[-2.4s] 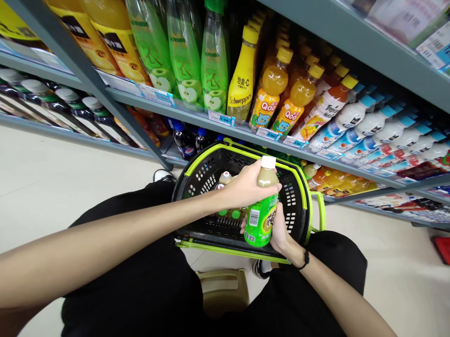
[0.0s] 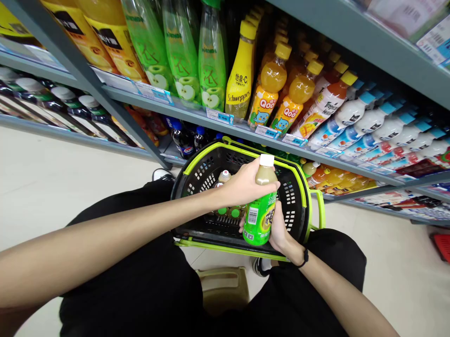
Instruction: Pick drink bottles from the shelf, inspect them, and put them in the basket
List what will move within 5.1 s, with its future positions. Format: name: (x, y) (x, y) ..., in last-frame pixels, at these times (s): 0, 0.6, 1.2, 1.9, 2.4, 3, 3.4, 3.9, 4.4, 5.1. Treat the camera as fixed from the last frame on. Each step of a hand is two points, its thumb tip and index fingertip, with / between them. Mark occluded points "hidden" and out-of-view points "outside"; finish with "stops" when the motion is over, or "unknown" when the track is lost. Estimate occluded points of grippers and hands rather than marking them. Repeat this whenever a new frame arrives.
green-label juice bottle with white cap: (260, 204) (260, 204) (261, 204) (260, 203) (260, 203) (260, 180) (261, 179) (267, 177) stops
left hand: (279, 185)/(273, 173) (278, 185)/(272, 173) (278, 185)/(272, 173) (277, 185)/(272, 173) (278, 184)/(272, 172) (261, 144)/(260, 152) (265, 140)/(260, 145) (264, 138)/(258, 143) (263, 141)/(258, 146) (262, 146)/(266, 147)
right hand: (274, 190)/(242, 205) (274, 191)/(243, 206) (273, 193)/(242, 206) (272, 193)/(243, 205) (270, 194)/(244, 206) (277, 187)/(255, 188) (267, 201)/(268, 179) (264, 202)/(287, 179) (263, 203)/(283, 183) (285, 192)/(270, 185)

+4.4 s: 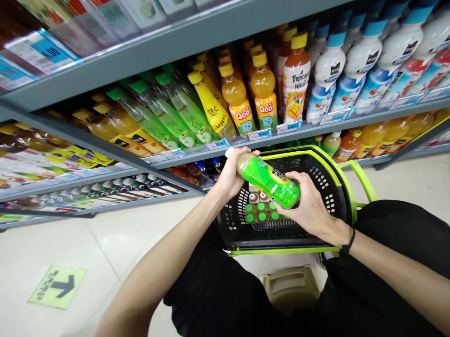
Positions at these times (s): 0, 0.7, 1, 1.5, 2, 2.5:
green-label juice bottle with white cap: (267, 179) (268, 178) (270, 180) (269, 182) (273, 183) (296, 198)
left hand: (249, 147)/(249, 152) (248, 152)/(258, 149) (253, 150)/(261, 156) (248, 149)/(254, 154) (254, 149)/(261, 157) (297, 193)/(286, 183)
right hand: (277, 200)/(284, 175) (286, 184)/(276, 182) (284, 179)/(272, 197) (279, 184)/(268, 197) (288, 179)/(271, 212) (306, 186)/(316, 188)

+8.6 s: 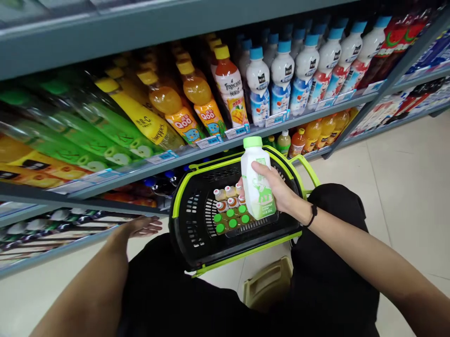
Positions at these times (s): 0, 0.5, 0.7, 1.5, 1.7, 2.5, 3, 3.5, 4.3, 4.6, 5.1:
white coconut water bottle with green cap: (258, 182) (255, 188) (256, 187) (242, 212) (233, 225) (205, 204) (206, 196) (207, 192) (206, 194) (204, 193) (207, 183)
left hand: (171, 216)/(162, 225) (170, 219)/(160, 227) (168, 221)/(160, 228) (205, 169)/(210, 178) (221, 165)/(247, 181) (174, 147)/(182, 166) (165, 150)/(176, 164) (165, 152)/(180, 160) (165, 154)/(181, 161) (163, 155)/(179, 162) (158, 155)/(182, 162)
right hand: (252, 162)/(245, 174) (251, 176)/(241, 179) (259, 162)/(235, 186) (244, 177)/(220, 200) (235, 190)/(218, 217) (224, 206)/(209, 224) (219, 216)/(225, 204) (225, 217)/(230, 186) (237, 207)/(218, 192) (242, 202)/(214, 197) (230, 204)/(235, 175)

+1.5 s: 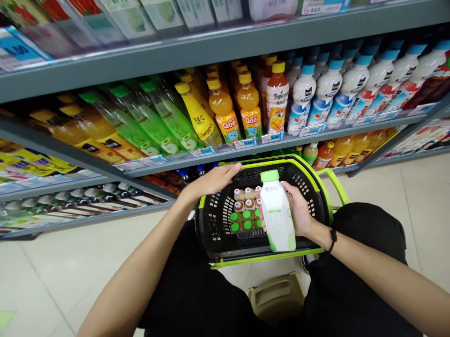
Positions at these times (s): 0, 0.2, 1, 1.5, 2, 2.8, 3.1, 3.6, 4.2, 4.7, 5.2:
white coconut water bottle with green cap: (277, 213) (277, 222) (260, 192) (260, 186) (259, 182) (260, 184) (259, 182) (261, 174) (261, 174) (265, 172) (268, 175)
left hand: (241, 167)/(242, 176) (270, 165)/(287, 185) (225, 144)/(229, 162) (216, 146)/(223, 159) (217, 147)/(228, 156) (219, 149)/(228, 157) (218, 150)/(228, 157) (216, 149)/(231, 158) (218, 144)/(242, 152) (217, 143)/(247, 152) (220, 145)/(250, 155)
right hand: (283, 181)/(256, 199) (274, 191)/(252, 214) (261, 205)/(243, 219) (257, 213)/(259, 203) (257, 215)/(264, 187) (268, 208)/(261, 190) (273, 204)/(258, 193) (264, 204)/(272, 178) (264, 198)/(261, 197) (272, 183)/(257, 199) (276, 186)/(263, 213)

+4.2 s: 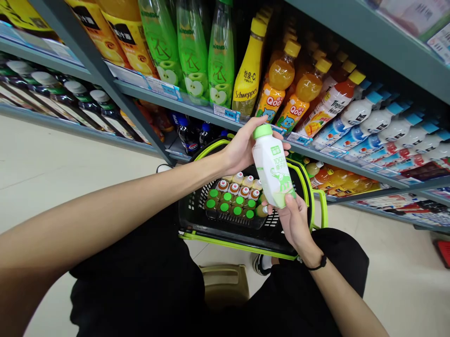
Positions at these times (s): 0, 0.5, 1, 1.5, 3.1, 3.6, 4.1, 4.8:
white coconut water bottle with green cap: (273, 168) (277, 168) (279, 172) (274, 163) hidden (277, 209) stops
left hand: (272, 117)/(285, 139) (273, 116)/(289, 141) (274, 119)/(288, 145) (287, 138)/(284, 147) unknown
right hand: (285, 194)/(274, 190) (294, 183)/(268, 190) (297, 187)/(269, 207) (284, 192)/(283, 184) (301, 206)/(295, 208) (302, 204)/(298, 205) (316, 183)/(311, 182) unknown

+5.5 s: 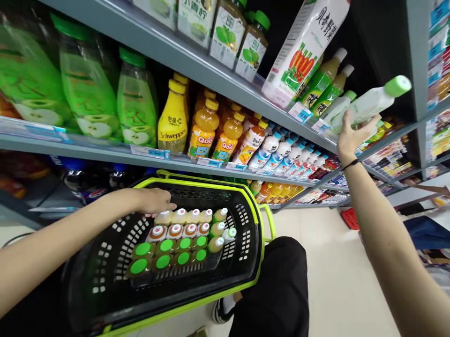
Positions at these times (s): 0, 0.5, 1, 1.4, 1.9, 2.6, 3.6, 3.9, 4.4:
white coconut water bottle with green cap: (369, 105) (209, 214) (211, 193) (213, 196) (214, 195) (223, 196) (217, 196) (210, 191) (210, 193)
right hand: (347, 115)/(366, 109) (201, 218)/(210, 202) (209, 216)/(217, 195) (211, 219)/(218, 209) (222, 214)/(211, 213) (242, 201)/(209, 222) (234, 203)/(204, 224) (224, 209)/(213, 208) (217, 216)/(217, 205)

